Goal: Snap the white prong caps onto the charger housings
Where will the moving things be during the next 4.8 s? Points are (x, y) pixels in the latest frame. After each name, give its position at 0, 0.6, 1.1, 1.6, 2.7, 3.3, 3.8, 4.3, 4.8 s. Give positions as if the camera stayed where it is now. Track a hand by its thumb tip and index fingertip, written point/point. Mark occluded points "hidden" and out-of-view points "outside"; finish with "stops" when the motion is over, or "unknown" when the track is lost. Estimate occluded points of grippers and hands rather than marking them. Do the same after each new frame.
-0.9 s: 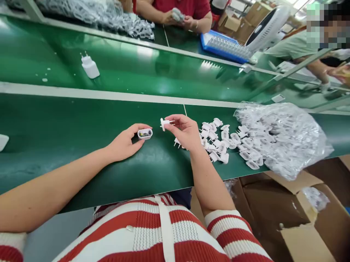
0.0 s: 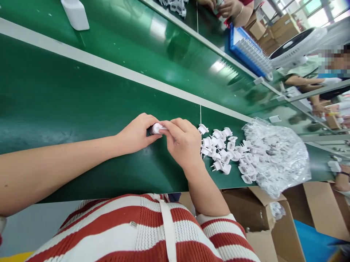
white charger housing: (153, 130) (153, 130) (152, 131) (157, 129) (167, 128) (170, 140) (168, 153) (166, 158) (168, 154)
white prong cap: (158, 128) (158, 129) (157, 129) (160, 127) (164, 110) (169, 124) (168, 162) (168, 171) (168, 168)
left hand: (162, 136)/(160, 130) (163, 135)/(160, 131) (163, 135)/(159, 132) (162, 133)/(161, 128) (168, 130)/(165, 126) (163, 127)/(171, 133) (164, 162)/(182, 146) (161, 169)/(176, 148) (159, 169)/(183, 146)
right hand: (164, 125)/(160, 126) (163, 126)/(157, 125) (163, 125)/(155, 126) (159, 127)/(154, 117) (157, 141)/(173, 112) (166, 146)/(184, 130) (169, 146)/(178, 139) (170, 143)/(182, 137) (173, 141)/(185, 138)

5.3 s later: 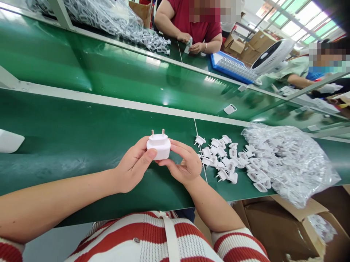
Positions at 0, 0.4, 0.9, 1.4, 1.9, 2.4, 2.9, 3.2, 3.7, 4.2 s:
white charger housing: (159, 149) (158, 150) (159, 154) (166, 151) (186, 156) (183, 126) (137, 71) (130, 69) stops
white prong cap: (158, 138) (157, 136) (160, 138) (168, 136) (194, 141) (187, 122) (139, 62) (129, 55) stops
white charger housing: (230, 109) (230, 109) (230, 109) (230, 109) (230, 109) (230, 109) (230, 109) (230, 109) (245, 108) (169, 160)
white prong cap: hidden hidden hidden hidden (208, 141) (205, 136) (202, 131) (203, 131) (212, 126) (165, 135)
left hand: (155, 148)/(167, 145) (154, 148)/(164, 147) (157, 147)/(164, 152) (157, 142)/(162, 147) (155, 140)/(156, 143) (152, 117)/(146, 111) (132, 80)/(108, 59) (183, 105)/(175, 84) (187, 110)/(182, 101) (160, 146)/(151, 135)
right hand: (158, 162)/(170, 146) (156, 162)/(171, 147) (162, 158)/(170, 149) (153, 161)/(162, 141) (151, 154)/(151, 138) (186, 138)/(194, 125) (194, 134)/(195, 127) (192, 129)/(195, 126) (210, 119)/(196, 122) (161, 127)/(162, 130)

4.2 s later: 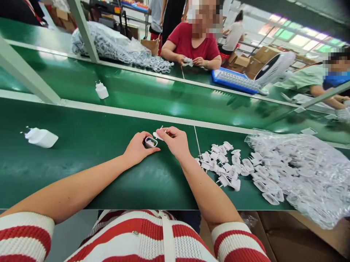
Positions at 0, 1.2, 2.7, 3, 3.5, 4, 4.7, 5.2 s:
white charger housing: (150, 142) (143, 145) (141, 143) (137, 134) (143, 143) (143, 141) (150, 139) (156, 143)
white prong cap: (159, 135) (151, 142) (152, 141) (159, 135) (161, 146) (160, 146) (162, 145) hidden
left hand: (159, 149)/(153, 139) (160, 149)/(155, 146) (160, 150)/(157, 146) (156, 142)/(155, 136) (156, 154)/(153, 149) (155, 151)/(151, 147) (158, 137)/(159, 144) (163, 160)/(166, 138)
right hand: (157, 129)/(159, 133) (157, 140)/(154, 138) (155, 141)/(154, 139) (160, 138)/(161, 135) (158, 147)/(156, 147) (158, 149)/(160, 152) (160, 138)/(167, 151) (162, 131)/(157, 155)

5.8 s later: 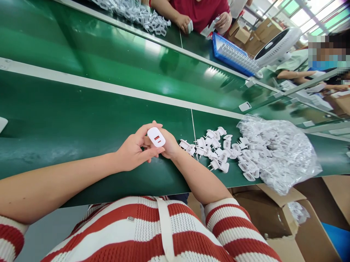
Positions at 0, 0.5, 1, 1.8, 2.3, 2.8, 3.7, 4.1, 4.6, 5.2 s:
white charger housing: (156, 137) (153, 135) (150, 144) (133, 147) (130, 144) (127, 142) (120, 68) stops
white prong cap: hidden hidden hidden (135, 150) (131, 147) (129, 144) (119, 61) stops
white charger housing: (245, 106) (245, 106) (245, 106) (245, 106) (245, 106) (245, 106) (245, 106) (245, 106) (209, 92) (167, 142)
white prong cap: hidden hidden hidden hidden hidden hidden hidden (173, 127) (203, 118) (178, 131)
left hand: (162, 149)/(162, 128) (162, 147)/(161, 128) (163, 148)/(162, 137) (158, 136)/(155, 121) (153, 136)/(153, 120) (151, 135)/(149, 120) (122, 67)/(111, 61) (158, 81)/(153, 63) (197, 95)/(194, 85) (157, 140)/(159, 124)
right hand: (153, 119)/(152, 145) (152, 119)/(153, 141) (155, 128)/(158, 133) (152, 126)/(154, 125) (153, 124)/(157, 124) (152, 124)/(154, 122) (173, 150)/(176, 135) (171, 135)/(172, 122) (212, 107)/(198, 114) (181, 127)/(179, 125)

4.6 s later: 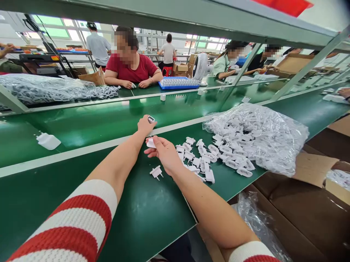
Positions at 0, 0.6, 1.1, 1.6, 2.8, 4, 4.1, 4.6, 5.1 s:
white charger housing: (151, 120) (95, 195) (101, 202) (94, 214) (79, 230) (69, 215) (75, 206) (85, 192) (79, 200)
white prong cap: (151, 143) (103, 190) (94, 204) (74, 234) outside outside (29, 236) (66, 199) (90, 185)
left hand: (156, 123)/(150, 117) (124, 184)/(120, 166) (127, 180)/(125, 171) (126, 178)/(123, 174) (126, 179)/(124, 174) (126, 180)/(123, 178) (126, 181)/(123, 178) (125, 180)/(124, 179) (125, 180)/(126, 170)
right hand: (151, 132)/(147, 141) (128, 162)/(133, 160) (124, 163)/(122, 160) (123, 166)/(119, 164) (114, 178)/(116, 165) (115, 175)/(116, 171) (115, 175)/(116, 172) (119, 169)/(118, 169) (127, 168)/(123, 153)

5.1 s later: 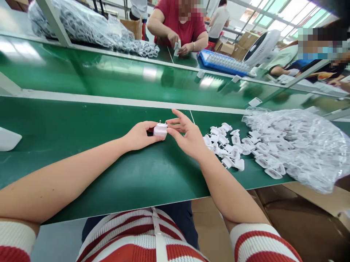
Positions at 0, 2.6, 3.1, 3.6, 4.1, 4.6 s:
white charger housing: (160, 133) (49, 74) stops
white prong cap: (161, 126) (41, 64) (41, 64) (41, 64) (41, 64) hidden

